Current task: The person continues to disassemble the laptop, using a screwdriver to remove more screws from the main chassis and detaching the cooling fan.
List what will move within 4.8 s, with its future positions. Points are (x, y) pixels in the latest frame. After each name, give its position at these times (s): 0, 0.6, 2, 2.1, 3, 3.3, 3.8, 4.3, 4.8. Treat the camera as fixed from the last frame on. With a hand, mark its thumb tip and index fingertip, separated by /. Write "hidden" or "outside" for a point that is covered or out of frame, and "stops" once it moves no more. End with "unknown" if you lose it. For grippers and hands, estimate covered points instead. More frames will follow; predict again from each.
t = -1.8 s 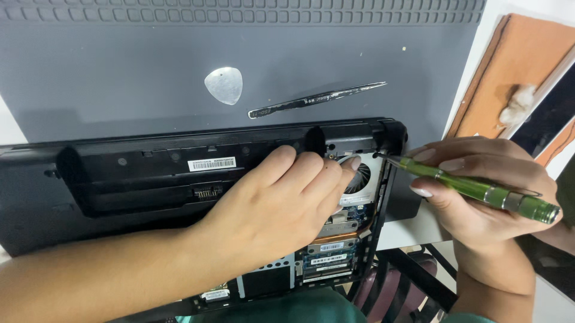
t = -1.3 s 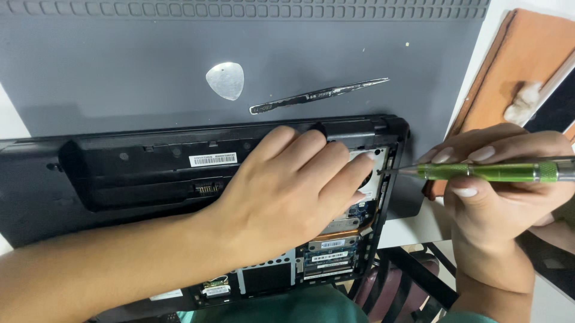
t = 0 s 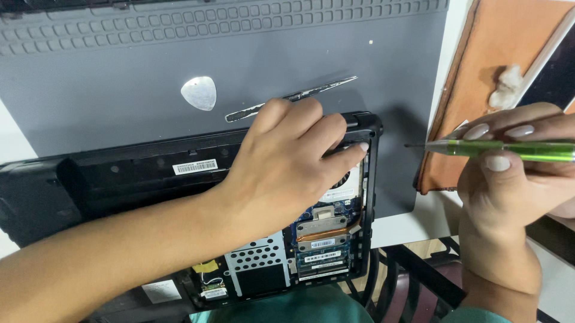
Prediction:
green precision screwdriver: (503, 150) (498, 138) (435, 191) (437, 189) hidden hidden hidden hidden (406, 181)
left hand: (334, 133)/(358, 144) (341, 146)/(368, 141) (328, 165)/(308, 185) (325, 159)/(308, 181) (390, 179)/(402, 207) (419, 178)/(421, 224) (404, 180)/(373, 222) (413, 216)/(387, 220) (437, 229)/(452, 214)
right hand: (499, 149)/(519, 138) (482, 140)/(498, 126) (387, 187)/(418, 171) (387, 185)/(415, 163) (408, 170)/(444, 190) (433, 180)/(467, 204) (450, 187)/(458, 205) (432, 173)/(429, 190) (412, 153)/(397, 167)

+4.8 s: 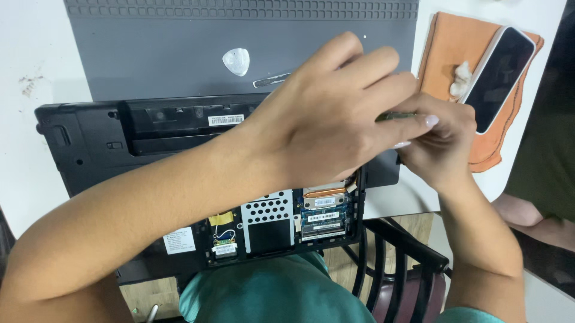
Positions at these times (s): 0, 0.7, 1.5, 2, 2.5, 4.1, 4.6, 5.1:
green precision screwdriver: (397, 117) (421, 112) (444, 108) (418, 130) (395, 144) (397, 96) stops
left hand: (421, 114)/(430, 113) (395, 114)/(427, 126) (301, 135)/(310, 107) (306, 135)/(310, 106) (303, 136)/(311, 108) outside outside (306, 13)/(305, 8)
right hand: (399, 113)/(388, 122) (392, 121)/(374, 118) (426, 119)/(443, 97) (401, 140)/(407, 119) (372, 146)/(369, 137) (388, 98)/(404, 99) (385, 98)/(399, 101) (384, 99)/(400, 103)

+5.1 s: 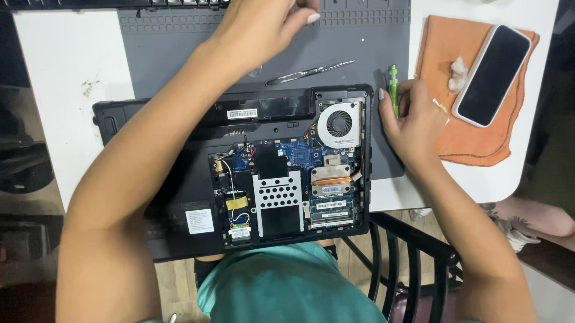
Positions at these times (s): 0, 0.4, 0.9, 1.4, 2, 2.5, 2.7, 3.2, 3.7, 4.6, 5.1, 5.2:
green precision screwdriver: (394, 92) (397, 86) (419, 86) (415, 91) (401, 122) (384, 120) (388, 121) (392, 117) (392, 119) (390, 116) (383, 91) (382, 92)
left hand: (308, 17)/(307, 13) (317, 91)/(318, 87) (326, 110)/(327, 106) (324, 111)/(326, 105) (321, 122)/(320, 87) (322, 122)/(315, 88) (321, 121)/(314, 90) (320, 122)/(311, 91) (321, 120)/(311, 91) stops
right hand: (386, 93)/(401, 96) (392, 91)/(399, 97) (414, 86)/(416, 95) (411, 90)/(414, 95) (389, 127)/(399, 113) (375, 122)/(385, 107) (381, 121)/(386, 113) (384, 116)/(392, 109) (384, 117)/(390, 114) (382, 116)/(392, 106) (378, 89)/(385, 85) (377, 88)/(382, 85)

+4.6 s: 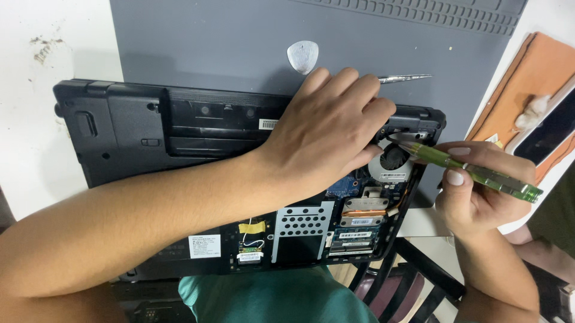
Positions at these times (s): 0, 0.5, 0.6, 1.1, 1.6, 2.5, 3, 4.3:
green precision screwdriver: (465, 169) (474, 143) (473, 144) (459, 168) (496, 181) hidden hidden hidden
left hand: (375, 148)/(374, 114) (376, 145)/(374, 115) (375, 145)/(374, 115) (381, 144)/(392, 108) (498, 171)/(489, 175) (508, 173)/(487, 202) (512, 185)/(486, 191) (506, 190)/(452, 187)
right hand: (458, 169)/(468, 154) (474, 144)/(472, 129) (473, 143)/(470, 130) (428, 159)/(469, 147) (453, 152)/(478, 156) (458, 161)/(479, 164) (438, 136)/(461, 135) (444, 143)/(431, 160)

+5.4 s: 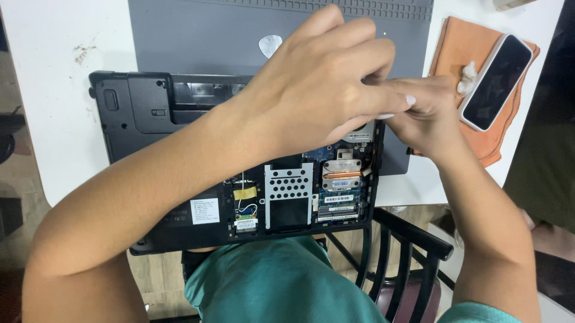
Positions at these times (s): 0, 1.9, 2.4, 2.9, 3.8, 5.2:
green precision screwdriver: hidden (367, 104) (382, 103) (465, 138) (447, 146) (446, 242)
left hand: (385, 91)/(392, 107) outside unknown
right hand: (380, 93)/(373, 113) (364, 105)/(362, 101) (369, 108)/(372, 99) (449, 139)/(464, 126) (427, 154)/(440, 142) (420, 263)/(459, 241)

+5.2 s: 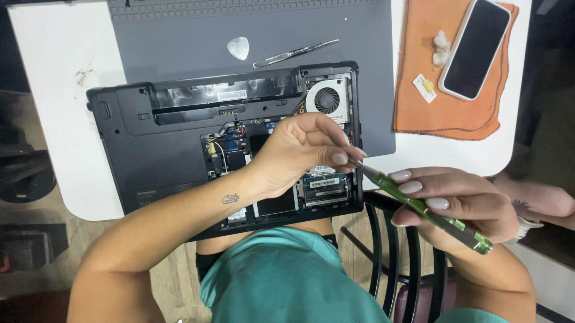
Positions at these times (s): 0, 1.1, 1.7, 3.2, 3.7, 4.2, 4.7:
green precision screwdriver: (422, 206) (429, 202) (394, 153) (372, 134) hidden hidden hidden
tiny screw: (349, 160) (355, 154) (349, 133) hidden hidden hidden hidden
left hand: (346, 156)/(343, 143) (348, 162)/(347, 141) (301, 110)/(298, 103) (322, 112)/(319, 106) (368, 111)/(354, 130) (362, 117)/(348, 131) (360, 119)/(345, 127)
right hand: (403, 233)/(429, 201) (420, 230)/(444, 198) (376, 158)/(405, 154) (360, 141)/(384, 134) (398, 138)/(406, 138) (391, 133)/(406, 143) (388, 130)/(401, 137)

